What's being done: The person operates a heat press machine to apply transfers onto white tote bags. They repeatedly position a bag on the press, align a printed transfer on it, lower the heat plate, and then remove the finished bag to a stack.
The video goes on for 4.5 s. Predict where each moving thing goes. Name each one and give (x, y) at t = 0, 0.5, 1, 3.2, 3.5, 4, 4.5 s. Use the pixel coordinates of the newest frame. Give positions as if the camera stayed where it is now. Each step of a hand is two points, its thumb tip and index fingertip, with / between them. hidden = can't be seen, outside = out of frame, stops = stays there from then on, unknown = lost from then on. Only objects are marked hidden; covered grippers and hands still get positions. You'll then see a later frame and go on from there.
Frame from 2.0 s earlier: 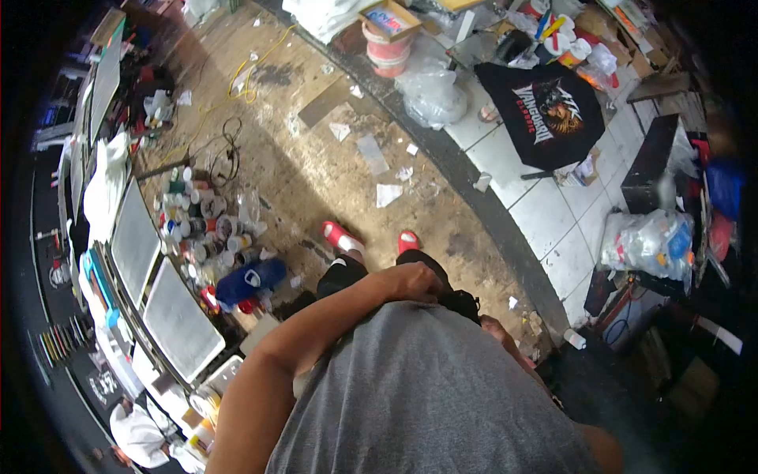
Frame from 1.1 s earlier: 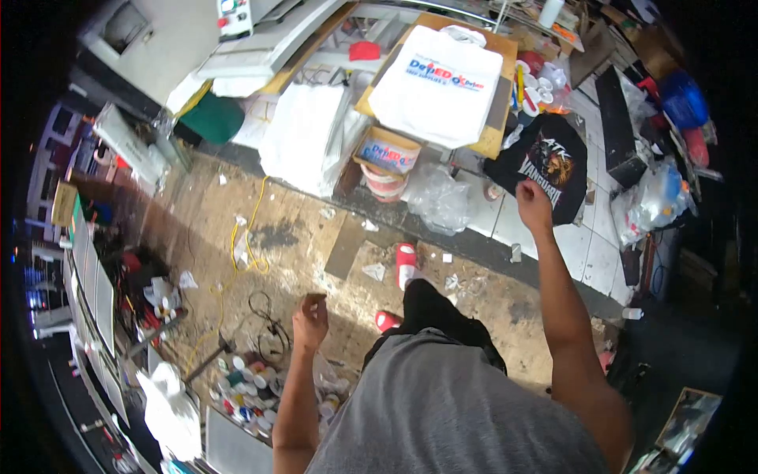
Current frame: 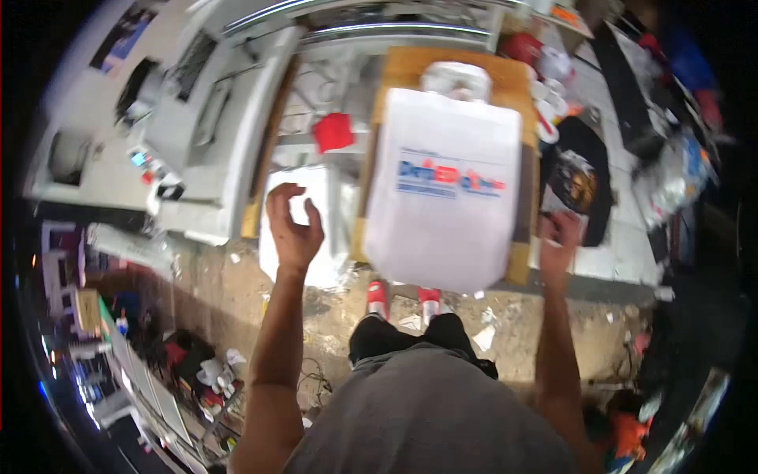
sliding heat press head: (195, 128) (211, 116) (282, 122) (477, 245) (440, 220) (425, 242) (425, 242)
left hand: (307, 197)/(302, 184) (180, 187)/(174, 188) (257, 197)/(247, 200) (308, 448)/(311, 442) (299, 457)/(301, 449) (299, 437)/(297, 425) (288, 393)/(287, 392)
right hand: (543, 222)/(553, 212) (554, 299)/(557, 300) (542, 276)/(544, 276) (436, 251)/(456, 240) (422, 250)/(435, 225) (344, 406)/(346, 400) (394, 371)/(391, 358)

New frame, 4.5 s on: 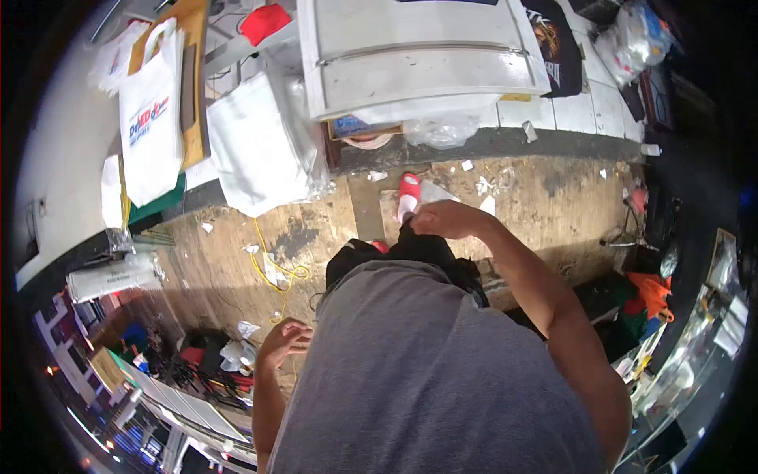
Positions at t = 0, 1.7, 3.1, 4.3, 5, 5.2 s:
white tote bag: (261, 145) (212, 179) (311, 291) (309, 285) (313, 290) (308, 294)
left hand: (305, 328)/(304, 327) (190, 209)/(190, 198) (253, 264)/(259, 251) (248, 254)/(253, 245) (248, 261)/(257, 252) (247, 264)/(255, 253)
right hand: (420, 242)/(410, 228) (438, 309)/(438, 308) (424, 359)/(408, 354) (419, 356)/(417, 347) (420, 354)/(409, 350) (416, 358)/(409, 349)

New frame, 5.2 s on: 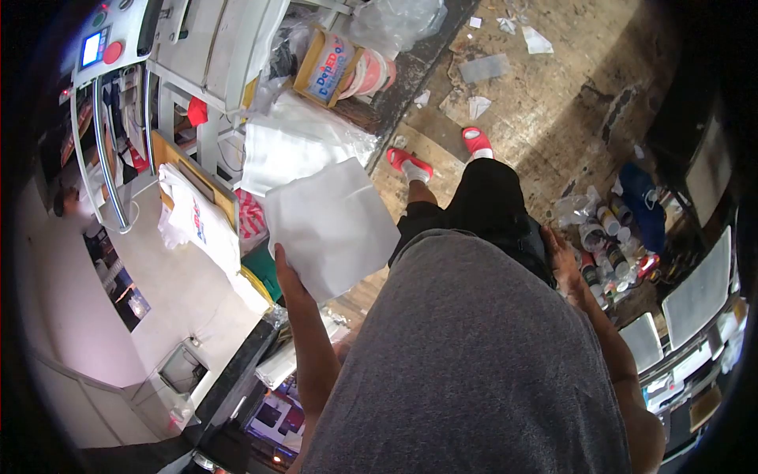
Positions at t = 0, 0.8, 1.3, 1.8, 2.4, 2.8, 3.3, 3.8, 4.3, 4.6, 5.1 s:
white tote bag: (330, 229) (282, 245) (140, 312) (142, 310) (140, 293) (207, 214) (201, 222) (206, 216) stops
left hand: (277, 242)/(292, 231) (237, 311)/(241, 294) (160, 355)/(151, 354) (147, 351)/(139, 352) (140, 332)/(130, 331) (202, 254)/(196, 247) (190, 245)/(180, 241) (197, 235)/(185, 234) (204, 252)/(194, 254) (207, 249)/(196, 250) (310, 293)/(302, 293)
right hand: (546, 233)/(539, 228) (271, 196)/(271, 173) (94, 319)/(91, 314) (94, 319)/(95, 306) (92, 302)/(96, 290) (174, 199)/(178, 192) (197, 233)/(186, 228) (199, 227)/(177, 203) (200, 223)/(184, 204) (201, 224)/(186, 202) (361, 45)/(359, 38)

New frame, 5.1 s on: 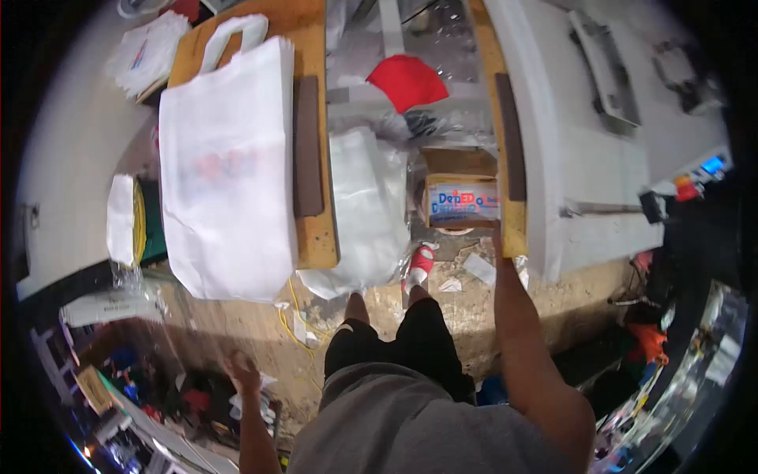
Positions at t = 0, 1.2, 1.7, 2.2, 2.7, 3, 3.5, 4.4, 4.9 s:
sliding heat press head: (610, 107) (610, 107) (610, 107) (610, 107) (613, 85) (611, 89) (522, 57) (218, 150) (218, 150)
printed logo transfer sheet: (462, 203) (272, 221) (225, 160) (228, 158) (217, 166) (217, 166) (217, 166) hidden hidden
left hand: (244, 354)/(232, 347) (168, 261)/(159, 244) (150, 206)/(140, 194) (165, 210)/(159, 194) (148, 281)/(140, 271) (202, 322)/(202, 319) (248, 329)/(249, 328) (321, 389)/(322, 390) (359, 426)/(356, 424)
right hand: (496, 227)/(500, 221) (297, 238)/(308, 218) (219, 197)/(212, 161) (235, 204)/(235, 180) (645, 228)/(664, 222) (631, 197)/(655, 193) (510, 241)/(557, 219) (349, 358)/(349, 344) (379, 238)/(406, 219)

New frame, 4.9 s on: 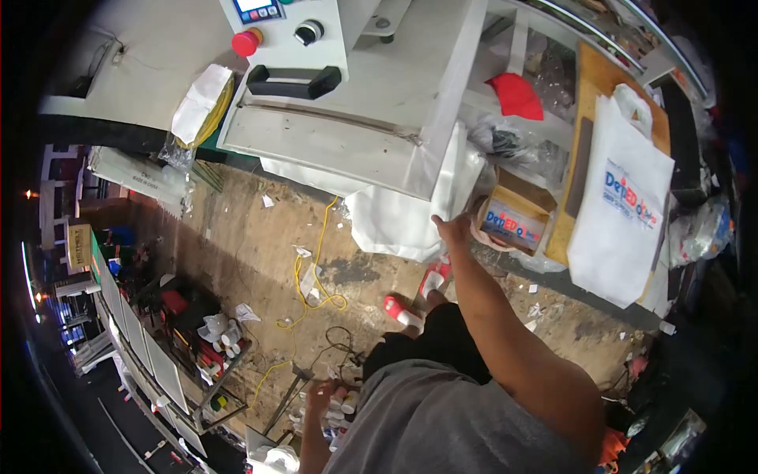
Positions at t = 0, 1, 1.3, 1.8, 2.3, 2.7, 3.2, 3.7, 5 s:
white tote bag: (403, 213) (403, 213) (403, 213) (401, 214) (398, 234) (389, 395) (369, 403) (337, 399) (330, 401)
left hand: (330, 382)/(328, 380) (331, 399)/(330, 394) (333, 406)/(332, 403) (338, 423)/(337, 422) (332, 398)/(331, 392) (302, 377)/(335, 365) (318, 402)/(315, 381) (290, 421)/(282, 407) (283, 421)/(275, 407)
right hand: (437, 215)/(466, 210) (465, 215)/(468, 216) (457, 243)/(465, 247) (435, 239)/(457, 243) (429, 252)/(433, 241) (431, 397)/(425, 368) (411, 426)/(404, 406) (402, 426)/(395, 406) (392, 429)/(385, 408)

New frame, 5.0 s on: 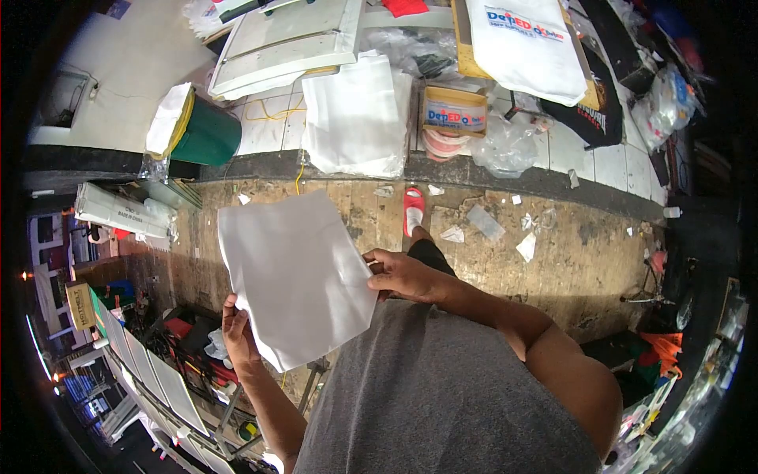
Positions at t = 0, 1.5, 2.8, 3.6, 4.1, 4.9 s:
white tote bag: (296, 275) (282, 315) (333, 207) hidden (529, 29) (526, 28)
left hand: (246, 311)/(236, 292) (252, 335)/(247, 321) (329, 264)/(346, 231) unknown
right hand: (369, 281)/(358, 263) (473, 279)/(459, 293) (428, 212)/(434, 207) unknown

